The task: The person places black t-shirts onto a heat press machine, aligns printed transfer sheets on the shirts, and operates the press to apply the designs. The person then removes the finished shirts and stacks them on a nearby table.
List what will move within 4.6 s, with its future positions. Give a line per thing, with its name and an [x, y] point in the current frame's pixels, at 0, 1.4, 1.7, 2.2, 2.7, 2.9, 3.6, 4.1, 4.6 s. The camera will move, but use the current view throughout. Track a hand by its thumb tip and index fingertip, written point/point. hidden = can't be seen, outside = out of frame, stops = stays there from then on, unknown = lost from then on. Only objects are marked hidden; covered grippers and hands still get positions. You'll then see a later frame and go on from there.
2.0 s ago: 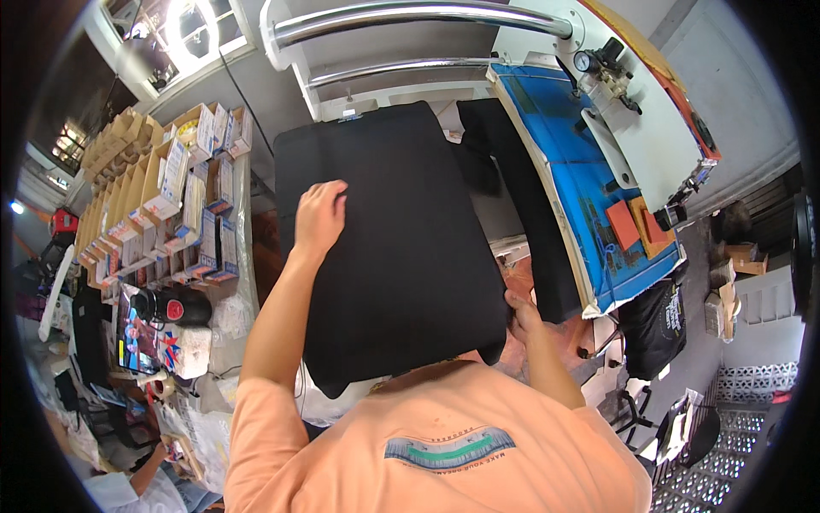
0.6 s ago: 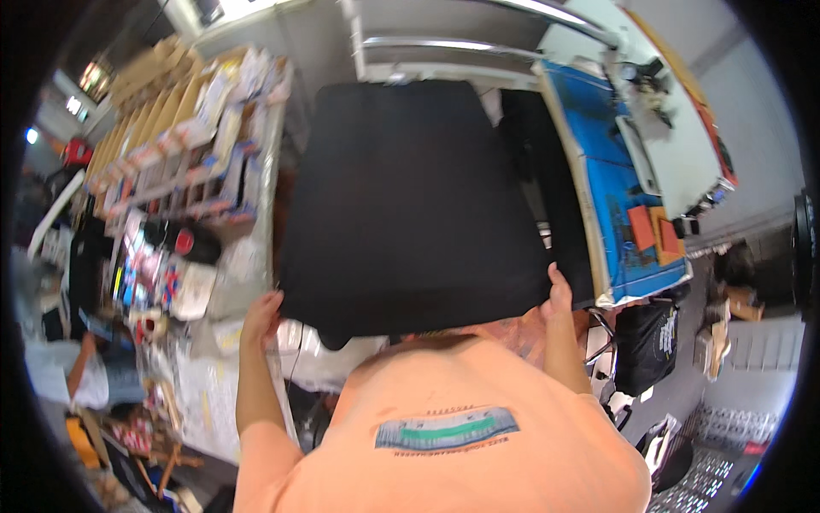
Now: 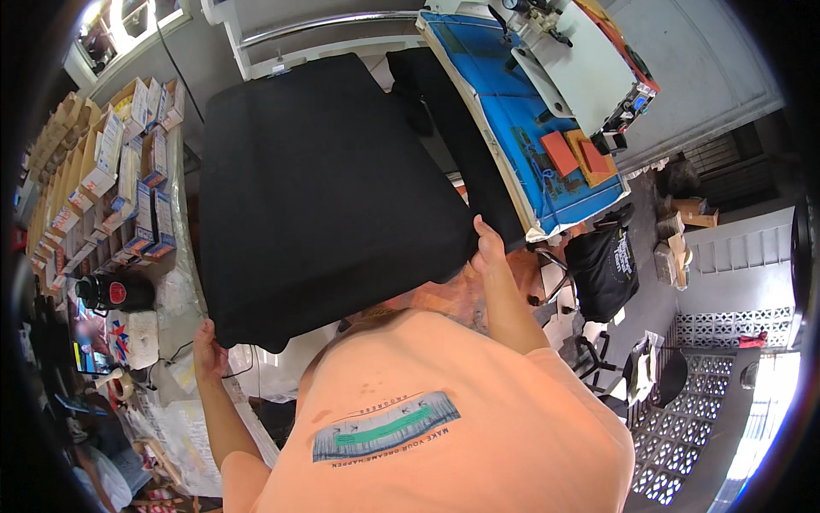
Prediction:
black t-shirt: [331, 199] [315, 194] [318, 184] [310, 183] [315, 181] [312, 187] [309, 190] [312, 183] [320, 202]
left hand: [207, 320]/[216, 315] [205, 115]/[201, 122] [252, 98]/[250, 94] [203, 189]/[217, 202] [159, 176]/[175, 169] [170, 181]/[182, 175] [177, 178]/[189, 170] [232, 268]/[250, 271] [218, 338]/[222, 333]
right hand: [478, 214]/[462, 214] [364, 66]/[370, 68] [313, 84]/[321, 76] [407, 123]/[396, 154] [435, 93]/[422, 90] [417, 102]/[405, 106] [429, 104]/[418, 112] [434, 193]/[418, 202] [473, 222]/[460, 221]

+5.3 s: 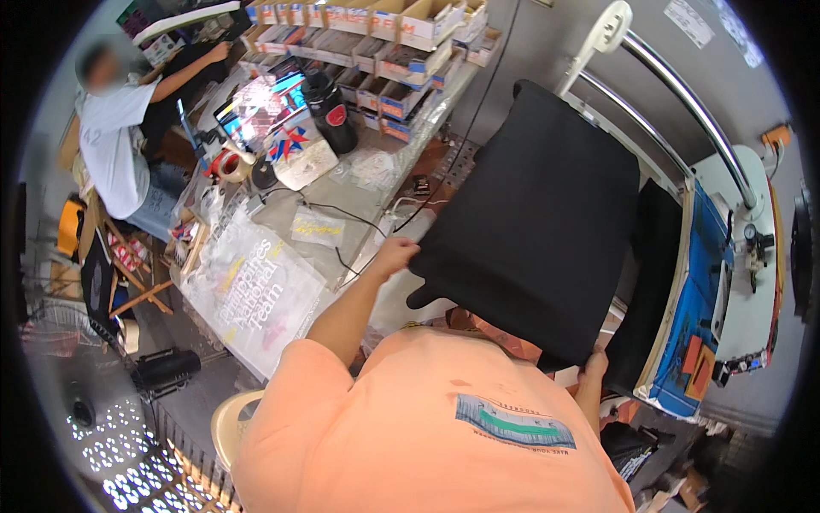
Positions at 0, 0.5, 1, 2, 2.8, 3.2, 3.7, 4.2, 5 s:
transfer sheet with yellow script: [318, 228] [317, 231] [322, 200] [571, 231] [589, 161] stops
left hand: [416, 248]/[417, 251] [306, 240]/[283, 228] [295, 211]/[293, 209] [496, 208]/[494, 209] [548, 184]/[552, 163] [550, 171]/[556, 152] stops
right hand: [597, 336]/[590, 335] [606, 329]/[606, 328] [621, 306]/[625, 300] [578, 248]/[573, 249] [571, 200]/[590, 190] [576, 197]/[595, 187] stops

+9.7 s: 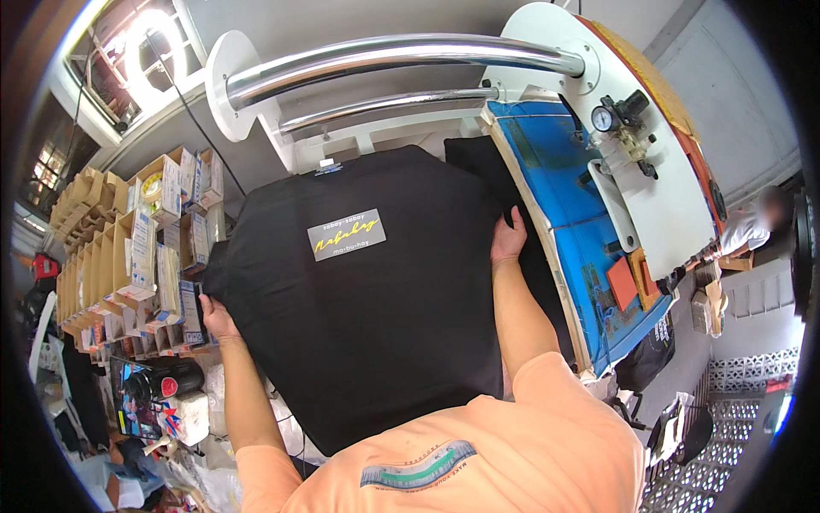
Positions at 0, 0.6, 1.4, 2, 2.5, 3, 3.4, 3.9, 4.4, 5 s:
black t-shirt: [365, 295] [359, 298] [399, 414] stops
white and blue sliding heat press head: [609, 205] [609, 205] [613, 209] [584, 208] [483, 270] [370, 319] [364, 286] stops
black Philippines National Team t-shirt: [528, 244] [528, 244] [528, 244] [528, 244] [528, 244] [528, 244] [572, 242] [621, 256] [599, 381] [550, 474]
left hand: [195, 300]/[206, 285] [190, 298]/[198, 285] [303, 332]/[294, 320] [333, 437]/[338, 439] [364, 447]/[365, 444] [375, 467]/[376, 466] [392, 452]/[393, 453] [537, 376]/[537, 369] [583, 407]/[575, 401] [527, 487]/[531, 478]
right hand: [510, 201]/[487, 192] [497, 208]/[498, 196] [672, 284]/[675, 281] [636, 261]/[636, 259] [506, 381]/[605, 343] [400, 432]/[450, 403] [540, 354]/[543, 343] [626, 336]/[621, 331] [675, 396]/[653, 406] [607, 497]/[603, 488]

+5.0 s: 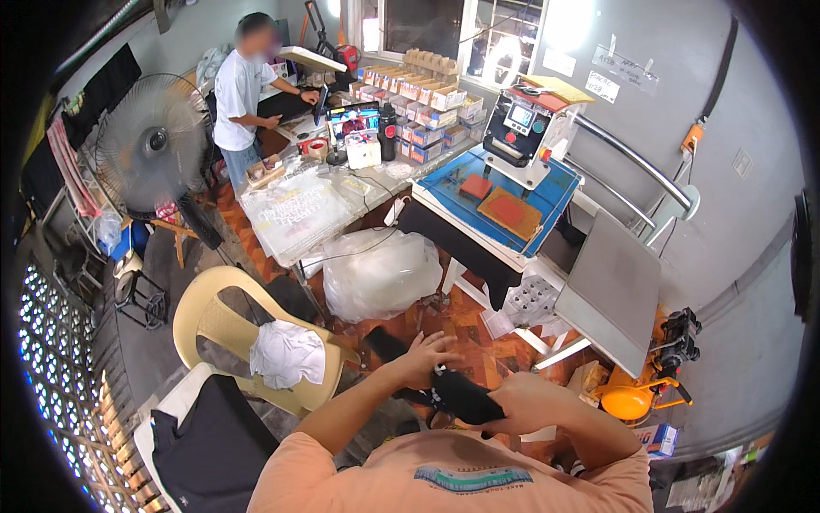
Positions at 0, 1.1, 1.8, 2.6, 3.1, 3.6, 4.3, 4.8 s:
black Philippines National Team t-shirt: [455, 391] [596, 319] [596, 300] [609, 294] [611, 292] [609, 304] [606, 295] [606, 295]
left hand: [433, 370]/[454, 349] [537, 256]/[538, 250] [583, 192]/[578, 193] [543, 293]/[537, 307] [562, 264]/[562, 250] [498, 154]/[488, 152] [513, 163]/[492, 151] [503, 171]/[495, 150]
right hand: [486, 418]/[494, 403] [688, 388]/[688, 387] [672, 278]/[668, 279] [641, 355]/[630, 371] [637, 358]/[644, 367] [641, 373]/[638, 383] [607, 390]/[597, 394] [593, 370]/[586, 373]

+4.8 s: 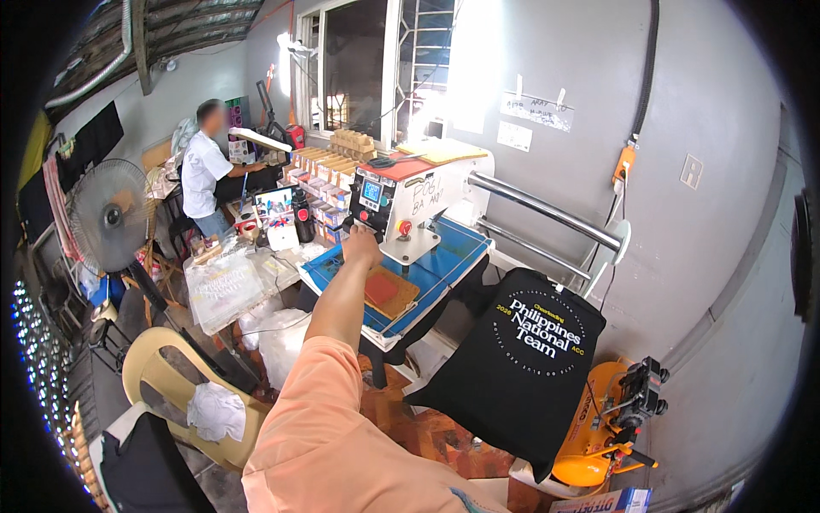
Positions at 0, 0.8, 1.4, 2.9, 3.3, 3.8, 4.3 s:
black t-shirt: [436, 314] [436, 314] [436, 314] [436, 314] [436, 314] [404, 297] [416, 303]
white and blue sliding heat press head: [410, 231] [403, 234] [424, 243] [540, 316] [547, 312] stops
left hand: [371, 251]/[366, 230] [367, 256]/[363, 230] [392, 270]/[379, 247] [293, 328]/[296, 335] [329, 261]/[338, 276] [369, 228]/[383, 238] [384, 201]/[394, 200]
right hand: [496, 452]/[494, 453] [487, 480]/[489, 480] [481, 435]/[476, 426] [588, 337]/[610, 339] [609, 352]/[632, 362] [412, 293]/[424, 293] [436, 198]/[443, 204]

